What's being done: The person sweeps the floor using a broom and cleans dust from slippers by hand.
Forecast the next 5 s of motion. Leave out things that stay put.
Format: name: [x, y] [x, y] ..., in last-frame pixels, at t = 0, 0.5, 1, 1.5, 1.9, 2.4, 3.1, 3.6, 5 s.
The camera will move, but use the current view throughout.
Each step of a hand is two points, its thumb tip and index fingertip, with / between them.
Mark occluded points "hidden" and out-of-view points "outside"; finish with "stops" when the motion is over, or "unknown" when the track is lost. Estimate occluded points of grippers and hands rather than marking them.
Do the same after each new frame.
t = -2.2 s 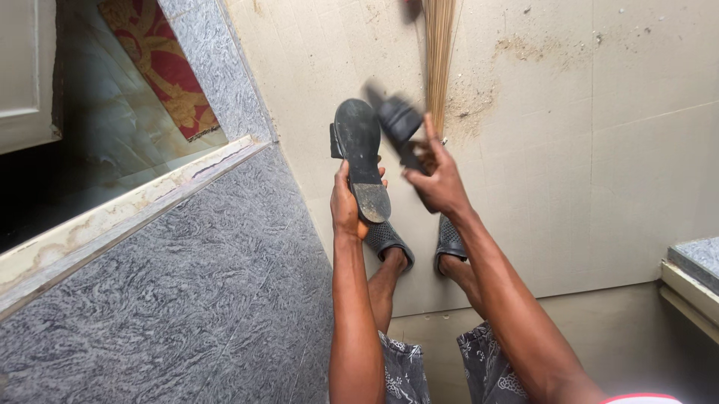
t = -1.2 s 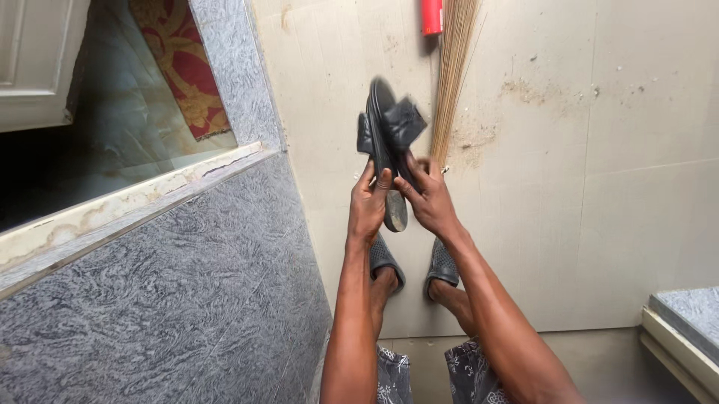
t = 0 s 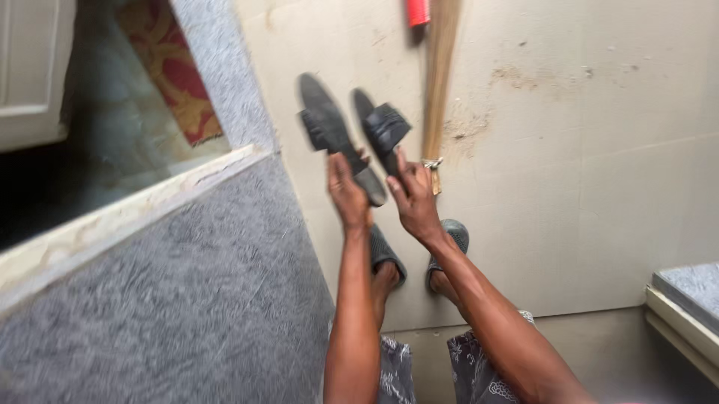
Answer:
black slide slipper: [336, 137] [330, 142] [334, 150] [347, 143] [342, 123] [345, 149] [333, 167] [341, 224] [351, 277]
black slide slipper: [382, 135] [424, 106] [426, 101] [367, 136] [405, 121] [388, 141] [361, 153] [388, 191] [381, 294]
left hand: [338, 162]/[350, 151] [339, 166]/[337, 150] [342, 171]/[342, 158] [363, 175]/[362, 160] [354, 167]/[354, 154] [354, 174]/[351, 160] [347, 196]/[344, 182] [340, 229]/[348, 222] [368, 267]/[361, 275]
right hand: [389, 185]/[393, 162] [408, 156]/[405, 144] [409, 165]/[412, 146] [380, 182]/[375, 161] [394, 157]/[395, 172] [381, 174]/[383, 155] [370, 198]/[373, 175] [395, 198]/[379, 197] [386, 320]/[388, 300]

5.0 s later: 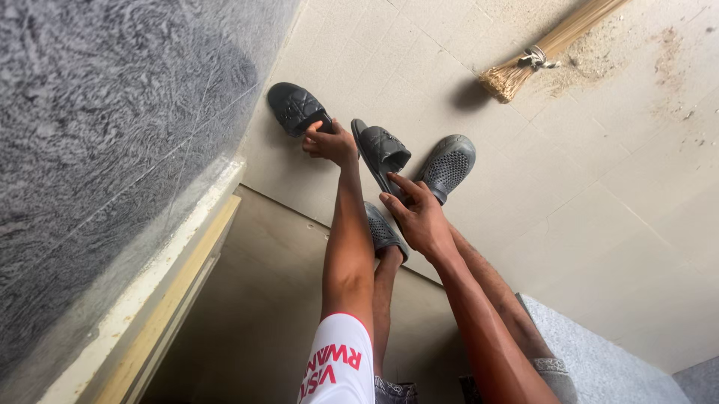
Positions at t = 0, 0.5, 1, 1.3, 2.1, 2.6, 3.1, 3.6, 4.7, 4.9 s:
black slide slipper: [380, 159] [363, 173] [315, 176] [294, 159] stops
straw hand broom: [571, 31] [571, 31] [571, 31] [571, 31] [571, 31] [493, 44] [548, 74] [568, 149] [521, 205] [455, 230]
left hand: [335, 122]/[318, 125] [329, 174]/[324, 159] [305, 238]/[294, 229] [280, 240]/[276, 228] [390, 184]/[374, 166] [535, 139]/[519, 116] [581, 129]/[557, 96] [621, 298]/[594, 246] outside outside
right hand: [383, 194]/[391, 173] [364, 219]/[376, 184] [326, 212]/[328, 177] [303, 189]/[301, 153] [441, 114]/[444, 105] [492, 70]/[522, 81] [571, 129]/[566, 124] [603, 347]/[630, 299] outside outside

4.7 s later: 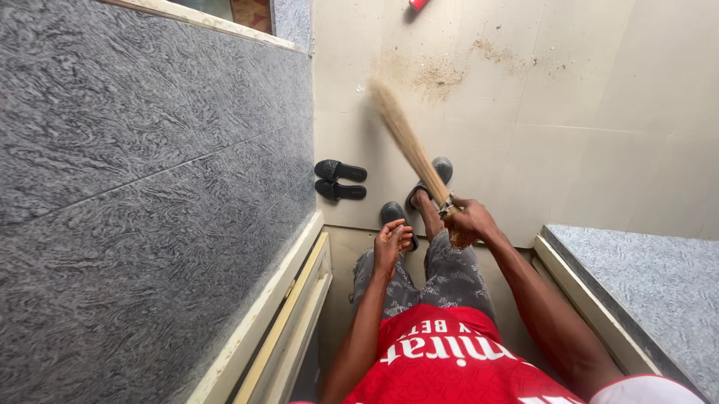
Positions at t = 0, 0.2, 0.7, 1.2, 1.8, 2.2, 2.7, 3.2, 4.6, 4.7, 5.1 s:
straw hand broom: [412, 151] [392, 175] [371, 142] [336, 111] [310, 99] [311, 94] [310, 64] [332, 103] [388, 138] [385, 140] [377, 178]
left hand: [400, 225]/[403, 220] [397, 220]/[400, 214] [376, 201]/[379, 194] [324, 192]/[328, 185] [291, 174]/[294, 167] [290, 172]/[292, 164] [292, 170]/[295, 163] [294, 169]/[298, 162] [312, 204]/[316, 196] [314, 200]/[317, 192] [322, 162]/[326, 155]
right hand: [450, 217]/[453, 200] [431, 217]/[432, 197] [407, 200]/[411, 188] [364, 158]/[367, 160] [330, 164]/[333, 163] [326, 165]/[335, 161] [329, 143]/[333, 142] [363, 168]/[365, 168] [412, 193]/[416, 189] [406, 206]/[409, 200] [361, 206]/[352, 207]

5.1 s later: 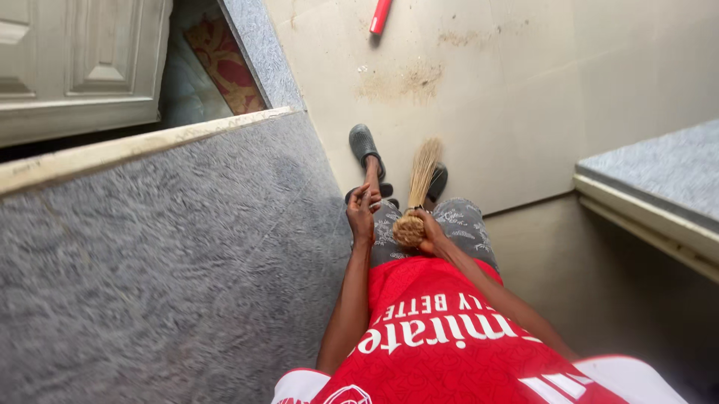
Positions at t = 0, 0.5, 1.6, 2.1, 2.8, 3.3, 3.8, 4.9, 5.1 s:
straw hand broom: [420, 186] [361, 119] [449, 187] [419, 149] [435, 159] [458, 144] [444, 121] [503, 108] [537, 144]
left hand: [367, 193]/[367, 187] [316, 175]/[317, 169] [363, 189]/[364, 182] [359, 179]/[362, 172] [363, 154]/[366, 148] [347, 138]/[350, 131] [358, 140]/[361, 134] [442, 124]/[443, 119] [467, 123]/[468, 118]
right hand: [410, 216]/[404, 220] [367, 159]/[358, 163] [437, 219]/[427, 223] [406, 170]/[399, 175] [417, 171]/[408, 173] [444, 180]/[435, 182] [424, 149]/[415, 154] [483, 160]/[471, 161] [495, 194]/[499, 190]

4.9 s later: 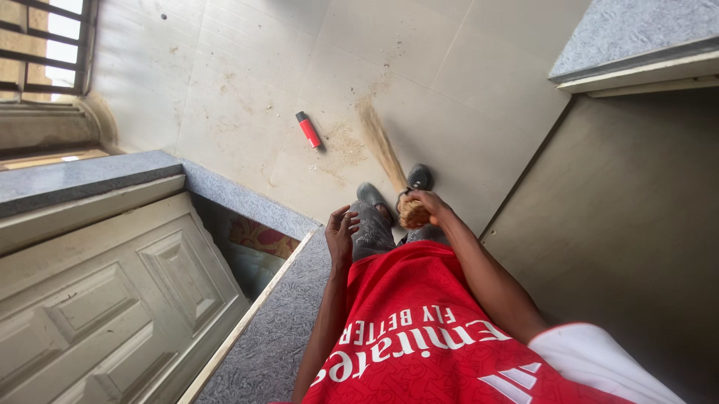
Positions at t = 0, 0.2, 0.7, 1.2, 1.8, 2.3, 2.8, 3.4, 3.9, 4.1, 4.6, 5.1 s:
straw hand broom: [388, 157] [438, 150] [408, 150] [445, 137] [374, 130] [458, 130] [400, 107] [438, 97] [462, 84] [483, 95] [406, 76] [454, 78]
left hand: [348, 214]/[349, 207] [361, 200]/[363, 193] [349, 178]/[352, 171] [355, 155]/[359, 148] [330, 153]/[335, 147] [350, 148]/[354, 142] [355, 127]/[358, 120] [372, 124]/[375, 118] [376, 106]/[380, 100] [376, 98]/[379, 93] [361, 75]/[365, 70] [367, 64]/[372, 60]
right hand: [407, 198]/[403, 203] [440, 209]/[447, 199] [402, 181]/[399, 189] [437, 179]/[435, 179] [384, 163]/[382, 167] [446, 152]/[442, 156] [419, 146]/[418, 146] [430, 130]/[426, 136] [461, 134]/[459, 132] [467, 120]/[464, 127] [419, 118]/[417, 123] [442, 109]/[438, 117]

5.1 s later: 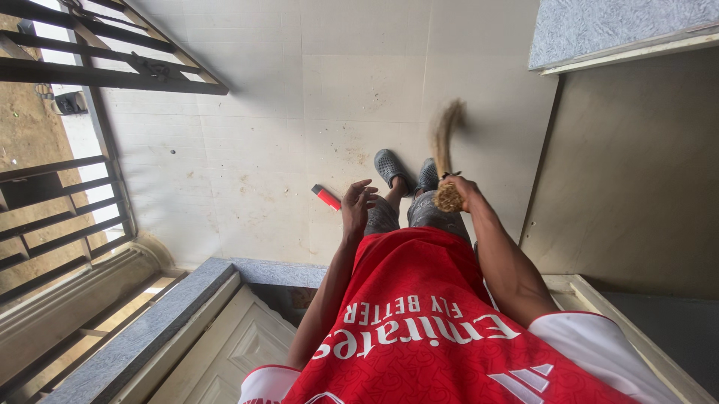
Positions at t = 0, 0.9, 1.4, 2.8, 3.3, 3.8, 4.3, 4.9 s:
straw hand broom: [443, 151] [435, 135] [436, 113] [434, 96] [471, 71] [410, 73] [478, 49] [404, 47]
left hand: [368, 190]/[370, 182] [362, 180]/[365, 172] [371, 149]/[372, 140] [381, 146]/[381, 141] [381, 103]/[382, 97] [364, 97]/[364, 95] [365, 77]/[368, 77] [364, 60]/[370, 61]
right hand: [443, 182]/[442, 187] [438, 163]/[437, 169] [455, 152]/[452, 157] [444, 127]/[445, 133] [472, 114]/[470, 113] [422, 110]/[429, 110] [469, 82]/[473, 90] [428, 89]/[430, 86]

